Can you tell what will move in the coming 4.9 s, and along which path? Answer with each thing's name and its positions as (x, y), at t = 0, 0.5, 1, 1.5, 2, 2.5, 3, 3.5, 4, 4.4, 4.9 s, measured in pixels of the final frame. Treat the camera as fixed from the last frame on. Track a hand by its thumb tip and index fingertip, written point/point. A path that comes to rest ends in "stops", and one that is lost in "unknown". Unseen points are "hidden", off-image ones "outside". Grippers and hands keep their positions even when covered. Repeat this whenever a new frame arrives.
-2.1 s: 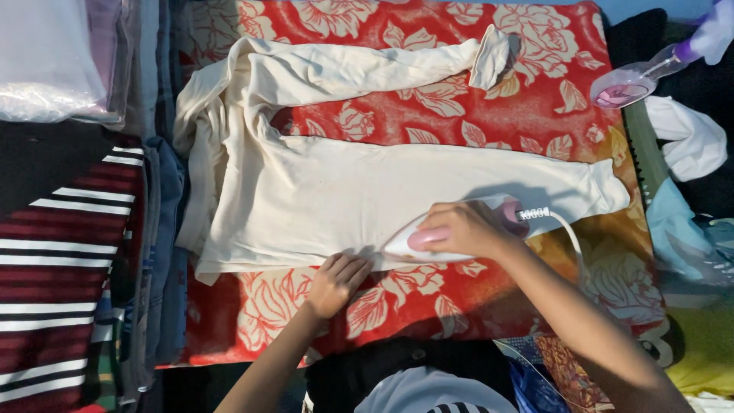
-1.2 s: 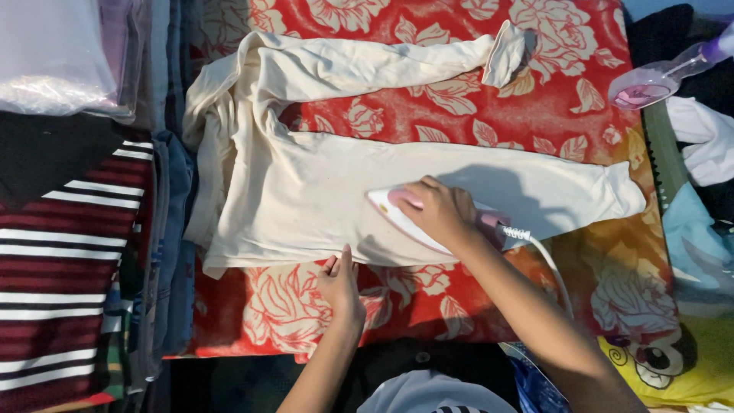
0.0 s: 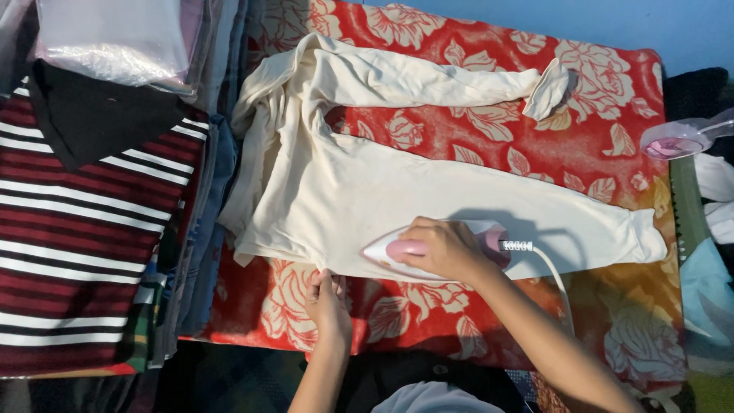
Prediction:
pink and white iron: (436, 250) (419, 253) (421, 250) (419, 249) (418, 252) (415, 251) (417, 251) (405, 268) (403, 262) (393, 279) (546, 254)
cream long pants: (369, 197) (364, 203) (367, 200) (367, 199) (365, 199) (365, 200) (363, 199) (363, 202) (363, 206) (369, 214) (370, 216)
left hand: (324, 273)/(323, 274) (322, 269)/(319, 264) (324, 266)/(321, 255) (319, 268)/(317, 265) (312, 282)/(311, 280) (276, 264)/(275, 274) (254, 275)/(260, 276) (267, 247)/(266, 261) (262, 264)/(238, 274) (268, 263)/(244, 269) (415, 262)/(387, 230)
right hand: (402, 256)/(404, 240) (383, 253)/(385, 238) (382, 248)/(385, 231) (381, 247)/(385, 230) (382, 256)/(383, 236) (376, 249)/(381, 232) (379, 253)/(381, 238) (367, 282)/(366, 264) (361, 260)/(367, 245) (352, 301)/(360, 286) (517, 234)/(529, 222)

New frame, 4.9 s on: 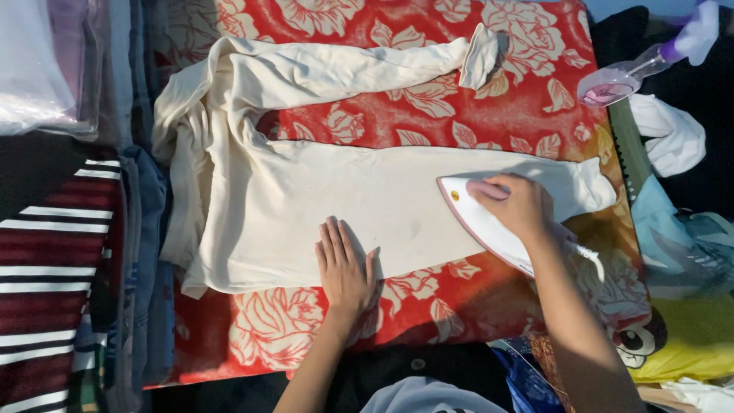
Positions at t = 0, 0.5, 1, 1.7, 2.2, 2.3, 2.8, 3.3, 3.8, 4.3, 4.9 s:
pink and white iron: (500, 218) (403, 189) (360, 187) (373, 192) (419, 189) (411, 200) (508, 203) (487, 181) (472, 177) (462, 167) (483, 182)
left hand: (374, 250)/(339, 223) (376, 250)/(338, 222) (368, 249)/(328, 223) (361, 246)/(324, 222) (361, 247)/(327, 221) (357, 253)/(320, 225) (414, 244)/(391, 209) (427, 248)/(398, 209) (364, 173)/(354, 139) (291, 142)/(271, 144) (296, 144)/(273, 145)
right hand: (469, 203)/(480, 188) (364, 179)/(372, 160) (319, 184)/(326, 167) (333, 192)/(327, 177) (380, 170)/(380, 152) (371, 192)/(368, 175) (480, 186)/(484, 168) (453, 171)/(460, 158) (436, 157)/(444, 144) (422, 153)/(428, 138) (452, 153)/(459, 148)

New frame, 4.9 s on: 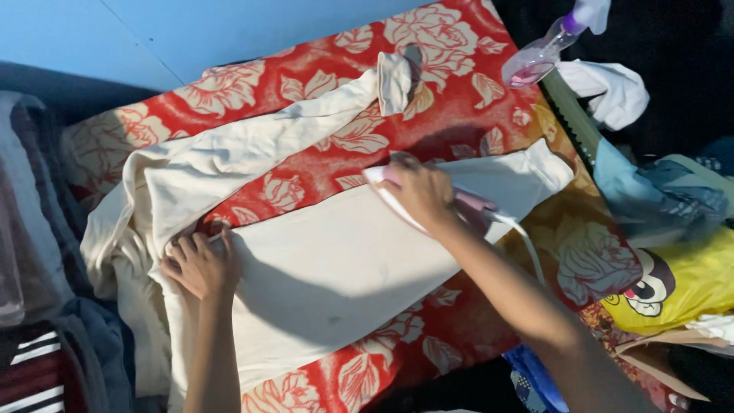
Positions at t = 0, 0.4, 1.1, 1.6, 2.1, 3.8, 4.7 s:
pink and white iron: (427, 200) (508, 214) (509, 202) (508, 205) (494, 259) (513, 270) (513, 270)
cream long pants: (300, 271) (300, 271) (300, 271) (300, 271) (300, 271) (341, 182) (367, 213)
clear spray bottle with purple trigger: (545, 50) (545, 50) (545, 50) (545, 50) (545, 50) (545, 50) (548, 35)
left hand: (226, 231)/(204, 240) (400, 248)/(375, 216) (422, 252)/(395, 215) (421, 258)/(392, 222) (377, 323)/(347, 289) (157, 294)/(87, 270) (256, 344)/(242, 351)
right hand: (383, 186)/(388, 178) (476, 190)/(488, 178) (475, 184)/(486, 169) (471, 208)/(478, 194) (470, 304)/(464, 283) (671, 93)/(664, 71) (547, 44)/(581, 10)

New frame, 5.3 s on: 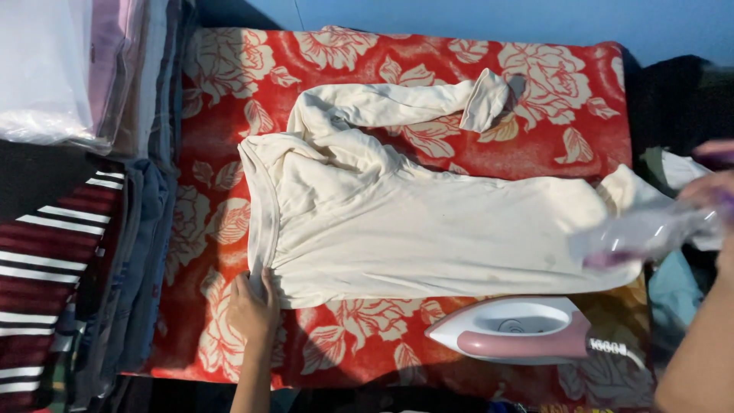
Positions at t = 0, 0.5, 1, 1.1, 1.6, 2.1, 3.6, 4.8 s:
pink and white iron: (512, 332) (512, 332) (512, 332) (512, 332) (512, 332) (512, 332) (578, 249) (533, 233)
cream long pants: (407, 224) (401, 221) (406, 222) (406, 220) (407, 220) (417, 218) (403, 206) (397, 206)
clear spray bottle with purple trigger: (659, 227) (532, 405) (597, 410) (637, 313) (617, 101) (612, 111) stops
left hand: (266, 271)/(252, 283) (270, 263)/(257, 272) (282, 254)/(259, 263) (287, 239)/(260, 246) (339, 194)/(283, 166) (318, 179)/(301, 184) (255, 237)/(246, 249) (274, 248)/(262, 254)
right hand: (678, 215)/(660, 227) (524, 357)/(528, 319) (601, 357)/(591, 325) (655, 254)/(661, 221) (605, 98)/(677, 73) (583, 173)/(591, 173) (540, 214)/(576, 230) (464, 217)/(477, 207)

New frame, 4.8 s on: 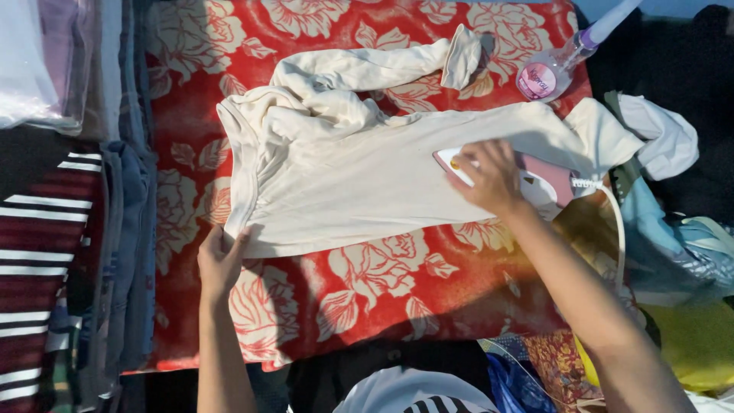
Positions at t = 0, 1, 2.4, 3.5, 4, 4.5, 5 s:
pink and white iron: (507, 179) (505, 178) (505, 178) (517, 199) (503, 211) (484, 213) (370, 222)
left hand: (252, 230)/(240, 239) (245, 225)/(219, 224) (403, 252)/(403, 222) (411, 250)/(412, 244) (263, 234)/(228, 240) (238, 216)/(227, 229) (216, 217)/(209, 239)
right hand: (442, 173)/(453, 161) (418, 215)/(421, 215) (420, 239)/(421, 239) (500, 190)/(522, 200) (484, 206)/(503, 213) (464, 207)/(486, 214) (334, 232)/(356, 215)

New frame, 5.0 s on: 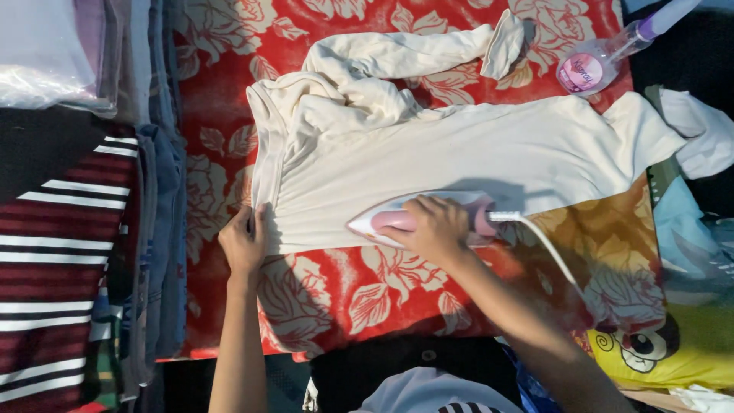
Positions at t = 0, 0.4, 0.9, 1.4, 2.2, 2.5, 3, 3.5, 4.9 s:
pink and white iron: (422, 220) (379, 218) (573, 199) (527, 204) (416, 194) (377, 194) (352, 194) (493, 189) (502, 127)
cream long pants: (404, 168) (406, 166) (408, 173) (405, 174) (405, 168) (402, 167) (403, 167) (406, 174) (418, 155)
left hand: (263, 207)/(254, 229) (265, 206)/(256, 228) (282, 204)/(261, 220) (272, 191)/(253, 203) (261, 188)/(251, 199) (261, 188)/(250, 200) (258, 186)/(247, 200) (267, 187)/(251, 199) (416, 148)/(408, 109)
right hand: (382, 228)/(405, 213) (341, 238)/(355, 218) (542, 200)/(558, 184) (502, 212)/(513, 194) (379, 198)/(395, 183) (338, 204)/(355, 188) (302, 206)/(322, 189) (461, 194)/(474, 179) (468, 121)/(485, 110)

